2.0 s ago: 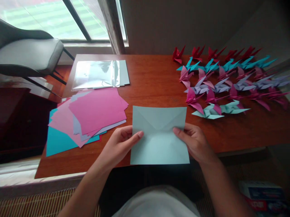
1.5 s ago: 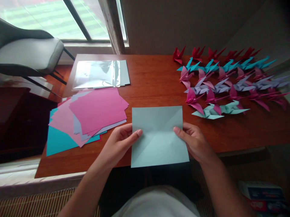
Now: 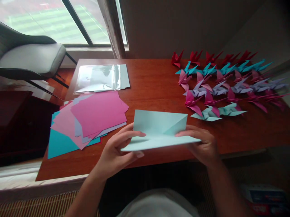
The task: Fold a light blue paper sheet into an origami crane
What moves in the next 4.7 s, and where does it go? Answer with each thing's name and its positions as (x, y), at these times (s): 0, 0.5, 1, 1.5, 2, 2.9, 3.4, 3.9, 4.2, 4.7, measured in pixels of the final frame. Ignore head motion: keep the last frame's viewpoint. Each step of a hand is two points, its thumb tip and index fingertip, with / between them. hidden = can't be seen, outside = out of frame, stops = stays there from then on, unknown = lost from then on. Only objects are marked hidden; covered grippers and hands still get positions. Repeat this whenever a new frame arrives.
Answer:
left hand: (145, 152)/(145, 138) (143, 132)/(138, 128) (140, 130)/(138, 129) (140, 131)/(137, 129) (140, 131)/(137, 129) (140, 130)/(138, 133) (142, 130)/(140, 131) (142, 130)/(139, 132) (141, 130)/(138, 131) (134, 130)/(132, 128)
right hand: (179, 138)/(175, 138) (175, 129)/(177, 113) (178, 125)/(178, 122) (177, 123)/(177, 123) (178, 125)/(179, 123) (182, 125)/(183, 124) (182, 125)/(184, 123) (181, 125)/(183, 123) (182, 126)/(184, 124) (177, 123)/(178, 123)

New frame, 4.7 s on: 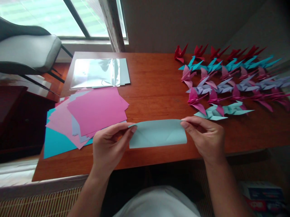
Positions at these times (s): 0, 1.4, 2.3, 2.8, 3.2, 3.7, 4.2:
light blue paper sheet: (158, 133) (156, 124) (155, 124) (155, 121) stops
left hand: (135, 129)/(133, 128) (139, 119)/(145, 113) (152, 123)/(155, 118) (155, 129)/(157, 122) (156, 128)/(157, 122) (154, 128)/(156, 120) (157, 129)/(157, 123)
right hand: (181, 123)/(181, 122) (172, 116)/(171, 114) (159, 118)/(157, 119) (159, 125)/(157, 119) (159, 125)/(157, 118) (181, 129)/(176, 121) (163, 127)/(158, 122)

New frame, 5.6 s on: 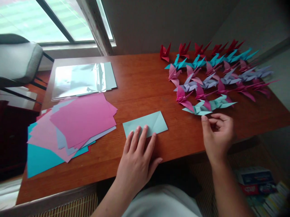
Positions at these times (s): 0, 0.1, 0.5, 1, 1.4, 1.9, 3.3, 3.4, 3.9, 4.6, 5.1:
right hand: (202, 118)/(210, 116) (201, 115)/(210, 112) (202, 114)/(202, 114) (199, 115)/(202, 117) (201, 115)/(203, 116) (202, 115)/(209, 115) (155, 128)/(153, 128) (155, 128)/(153, 128) (150, 132)/(153, 128) (172, 127)/(168, 122) (164, 129)/(166, 115)

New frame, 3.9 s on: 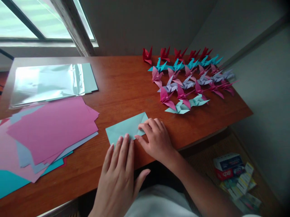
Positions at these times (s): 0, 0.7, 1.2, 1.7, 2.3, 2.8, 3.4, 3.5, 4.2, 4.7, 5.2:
light blue paper sheet: (129, 129) (131, 129) (132, 129) (129, 134) (137, 133) (139, 141) (137, 146) (136, 147) (136, 145) (140, 148) (140, 148)
left hand: (148, 169)/(135, 141) (148, 162)/(138, 140) (147, 161)/(135, 140) (134, 157)/(137, 144) (122, 149)/(120, 143) (127, 141)/(126, 134) (141, 159)/(138, 141) (136, 156)/(138, 145) (116, 152)/(118, 147) (114, 151)/(115, 143) (111, 156)/(109, 156)
right hand: (136, 135)/(139, 130) (157, 128)/(154, 123) (150, 130)/(151, 116) (148, 135)/(151, 121) (151, 137)/(149, 129) (149, 144)/(143, 148) (138, 154)/(139, 159) (138, 155)/(138, 161) (156, 138)/(158, 144) (159, 136)/(158, 133) (166, 140)/(161, 132)

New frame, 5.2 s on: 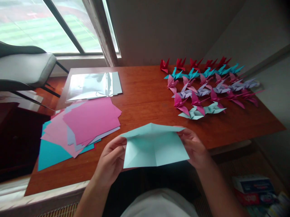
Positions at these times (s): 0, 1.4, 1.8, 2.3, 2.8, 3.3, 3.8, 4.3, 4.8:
light blue paper sheet: (154, 145) (153, 135) (152, 137) (154, 138) stops
left hand: (132, 145)/(129, 145) (143, 138)/(142, 134) (139, 137)/(139, 137) (140, 139)/(140, 136) (141, 138)/(139, 138) (138, 138)/(137, 136) stops
right hand: (179, 139)/(174, 131) (170, 130)/(168, 133) (169, 132)/(167, 134) (173, 128)/(172, 131) (172, 132)/(171, 131) (173, 130)/(172, 130) stops

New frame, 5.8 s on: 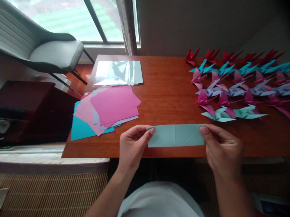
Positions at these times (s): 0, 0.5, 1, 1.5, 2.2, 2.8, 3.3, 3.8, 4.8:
light blue paper sheet: (175, 136) (175, 135) (175, 135) (170, 138) (164, 123) stops
left hand: (155, 130)/(152, 129) (155, 129)/(152, 129) (155, 129)/(152, 130) (150, 131)/(147, 129) (148, 117)/(147, 118) (147, 116)/(147, 117) (154, 117)/(156, 118) (161, 119)/(166, 118) (163, 128)/(165, 119)
right hand: (199, 129)/(202, 126) (199, 129)/(202, 125) (199, 129)/(201, 126) (193, 131)/(197, 129) (182, 117)/(181, 117) (179, 115)/(179, 118) (177, 115)/(173, 117) (171, 116)/(166, 119) (174, 129)/(170, 119)

